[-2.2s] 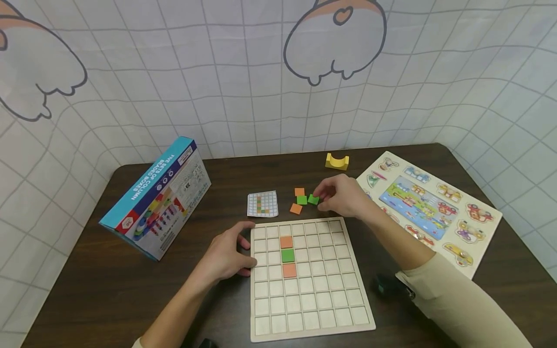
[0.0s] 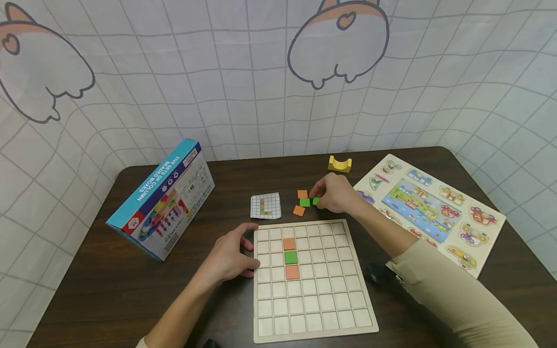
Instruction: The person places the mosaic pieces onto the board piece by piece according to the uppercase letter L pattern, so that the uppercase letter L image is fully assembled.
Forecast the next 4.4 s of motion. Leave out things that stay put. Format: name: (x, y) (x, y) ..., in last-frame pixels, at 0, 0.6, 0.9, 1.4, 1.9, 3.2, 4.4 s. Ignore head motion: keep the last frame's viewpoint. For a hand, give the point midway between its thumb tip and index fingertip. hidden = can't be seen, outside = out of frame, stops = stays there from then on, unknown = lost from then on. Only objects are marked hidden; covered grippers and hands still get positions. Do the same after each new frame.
green square mosaic tile: (316, 201) (317, 202) (318, 203) (318, 210) (314, 219) (306, 248) (299, 273)
right hand: (313, 201) (314, 202) (314, 204) (313, 210) (310, 219) (303, 247) (294, 274)

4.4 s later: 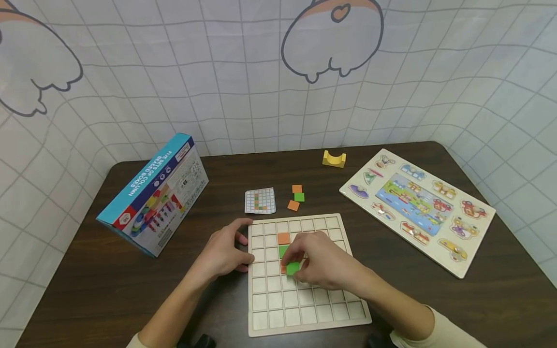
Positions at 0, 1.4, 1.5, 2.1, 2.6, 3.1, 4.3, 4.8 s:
green square mosaic tile: (293, 268) (289, 282) stops
right hand: (289, 269) (287, 280) (287, 280) (288, 279) (288, 278) (288, 276) (296, 218) (294, 209)

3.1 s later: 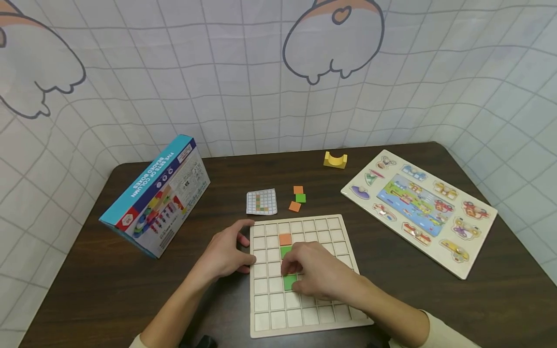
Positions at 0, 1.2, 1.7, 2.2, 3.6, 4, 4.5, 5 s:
right hand: (289, 277) (297, 219) (296, 210) (295, 207) (291, 206) (292, 206) (294, 207) (294, 211)

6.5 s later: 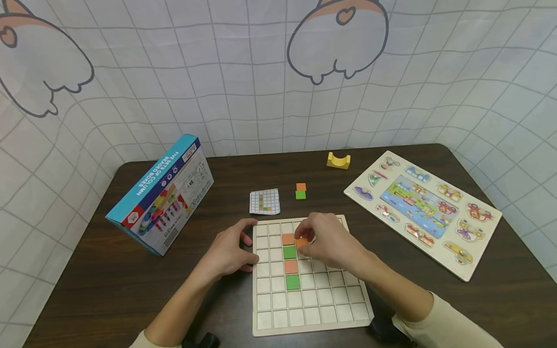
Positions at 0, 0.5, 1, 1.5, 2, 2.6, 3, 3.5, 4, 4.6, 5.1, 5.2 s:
orange square mosaic tile: (301, 243) (301, 256) (299, 267) (299, 276) (298, 281) (295, 293) (295, 298) stops
right hand: (297, 243) (296, 255) (295, 267) (294, 274) (294, 279) (293, 291) (294, 294) (296, 293) (295, 293) (296, 287) (300, 262) (302, 255)

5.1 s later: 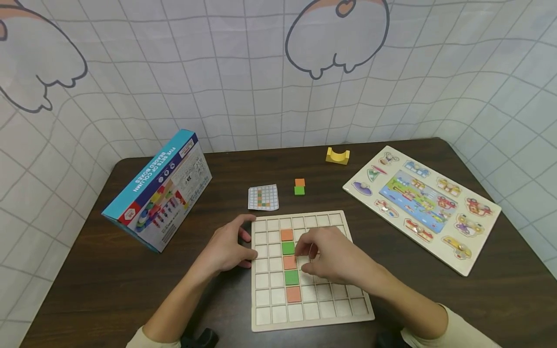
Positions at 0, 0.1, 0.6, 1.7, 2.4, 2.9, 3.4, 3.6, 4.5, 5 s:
green square mosaic tile: (299, 190) (299, 190) (299, 190) (299, 190) (298, 192) (298, 193) (299, 194) (300, 195) (302, 203) (304, 207)
right hand: (299, 259) (301, 251) (305, 215) (297, 192) (295, 191) (295, 192) (297, 193) (298, 194) (300, 202) (302, 208)

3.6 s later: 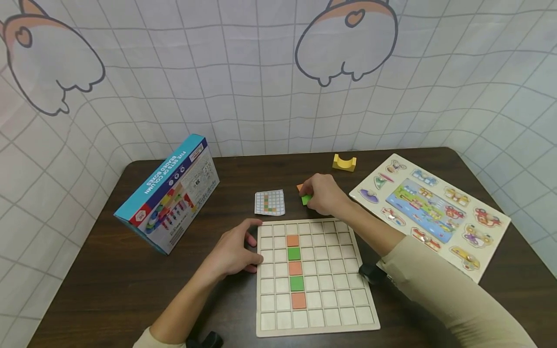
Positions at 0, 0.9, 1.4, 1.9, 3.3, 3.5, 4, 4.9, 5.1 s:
green square mosaic tile: (306, 200) (309, 208) (311, 212) (312, 219) (314, 243) (314, 248) (315, 261) (315, 280) (315, 282)
right hand: (304, 199) (307, 208) (308, 213) (309, 218) (311, 242) (310, 248) (311, 260) (312, 278) (313, 281)

